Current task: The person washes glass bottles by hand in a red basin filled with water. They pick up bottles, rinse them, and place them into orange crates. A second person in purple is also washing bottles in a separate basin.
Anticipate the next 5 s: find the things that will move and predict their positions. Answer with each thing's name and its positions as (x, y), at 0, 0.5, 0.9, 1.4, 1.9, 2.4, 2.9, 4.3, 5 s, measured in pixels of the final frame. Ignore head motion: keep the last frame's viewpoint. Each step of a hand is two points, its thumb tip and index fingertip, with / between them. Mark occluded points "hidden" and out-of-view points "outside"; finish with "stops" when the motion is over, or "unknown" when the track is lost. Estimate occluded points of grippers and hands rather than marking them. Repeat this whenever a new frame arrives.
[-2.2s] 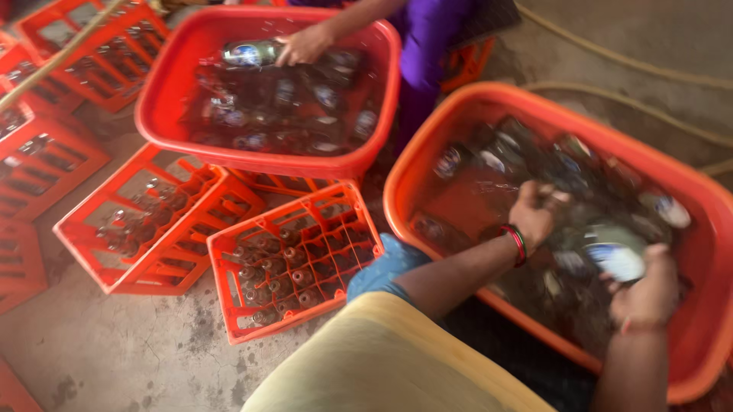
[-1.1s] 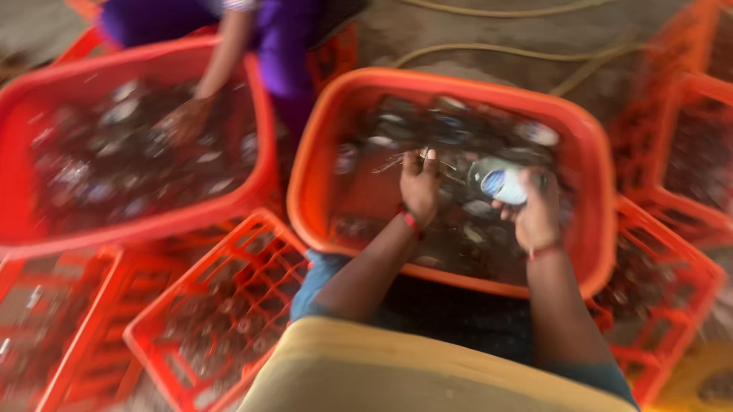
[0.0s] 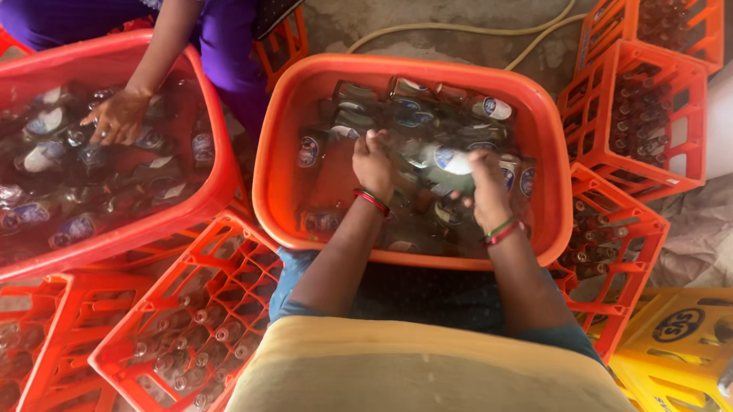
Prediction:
glass bottle with blue and white label: (441, 161) (441, 158) (462, 153) (459, 151) (452, 152) (461, 148) (463, 150) stops
left hand: (379, 135)/(388, 134) (382, 133)/(391, 133) (412, 134)/(397, 126) (395, 131)/(402, 134) (395, 126)/(403, 118) (395, 128)/(413, 127) (399, 128)/(418, 133) (404, 131)/(427, 136) (405, 133)/(429, 140)
right hand: (499, 146)/(484, 156) (496, 145)/(483, 150) (508, 143)/(488, 149) (504, 142)/(494, 147) (500, 140)/(469, 161) (504, 139)/(501, 137) (504, 137)/(505, 136) (505, 139)/(508, 130) (505, 139)/(508, 130)

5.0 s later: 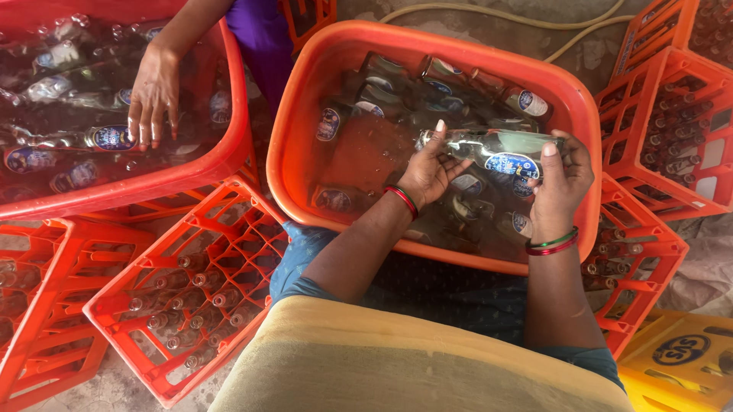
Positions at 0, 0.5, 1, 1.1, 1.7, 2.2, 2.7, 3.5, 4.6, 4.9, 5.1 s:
glass bottle with blue and white label: (502, 152) (501, 152) (502, 151) (502, 151) (509, 151) (513, 160) (526, 154) (587, 159) hidden hidden hidden
left hand: (439, 123)/(461, 134) (439, 124)/(461, 136) (441, 125)/(462, 136) (441, 124)/(463, 136) (439, 126)/(470, 146) (439, 131)/(478, 159) (441, 132)/(485, 163) (561, 189)/(574, 137) (397, 128)/(405, 112) (391, 126)/(389, 122) (391, 152)/(394, 132)
right hand: (550, 144)/(553, 135) (549, 145)/(553, 136) (550, 143)/(556, 135) (550, 143)/(556, 135) (538, 141)/(556, 128) (527, 146)/(553, 131) (559, 144)/(577, 138) (578, 189)/(632, 155) (518, 258)/(527, 255) (534, 253)/(543, 248) (548, 247)/(558, 244)

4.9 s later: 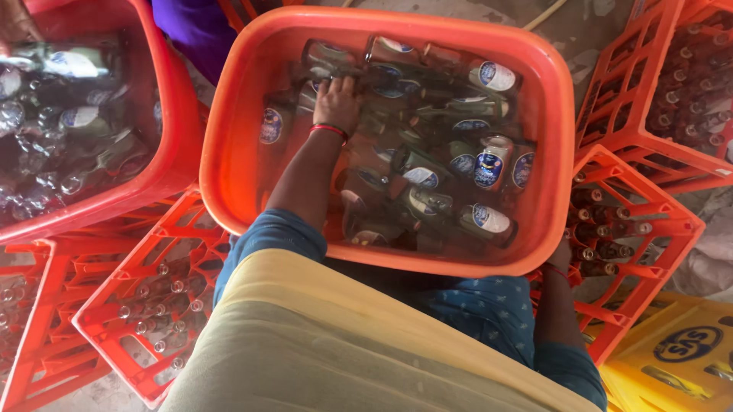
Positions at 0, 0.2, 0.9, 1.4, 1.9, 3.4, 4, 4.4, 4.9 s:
glass bottle with light blue label: hidden hidden hidden (355, 95) (385, 109) (417, 159) (410, 161) (444, 150) (397, 162)
left hand: (355, 108)/(354, 103) (357, 136)/(361, 113) (334, 99)/(334, 92) (337, 93)/(341, 85) (386, 98)/(334, 45) (375, 125)/(375, 122) (370, 133)/(377, 128) (381, 132)/(383, 125) (371, 125)/(352, 123)
right hand: (528, 233)/(540, 227) (543, 227)/(556, 222) (585, 212)/(587, 204) (580, 204)/(587, 195) (437, 152)/(448, 134) (458, 151)/(462, 146) (460, 148)/(458, 146) (481, 148)/(463, 155) (429, 159)/(436, 156)

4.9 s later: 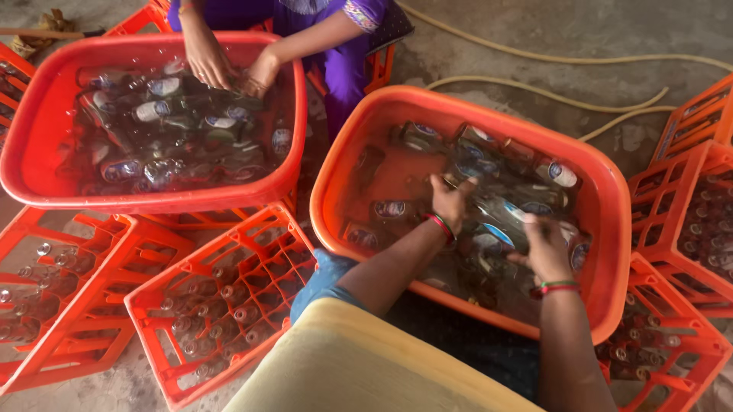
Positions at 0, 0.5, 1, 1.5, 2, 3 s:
glass bottle with light blue label: (495, 215) (482, 220) (500, 209) (554, 219) (497, 216) (509, 210)
left hand: (477, 182)/(455, 178) (465, 182)/(442, 172) (456, 180)/(442, 178) (475, 184)/(477, 180) (466, 193)/(470, 182) (477, 167)/(468, 168)
right hand: (533, 217)/(532, 217) (644, 356)/(625, 286) (548, 212)/(557, 197) (588, 213)/(559, 213) (567, 216)/(552, 223) (551, 215)/(528, 217)

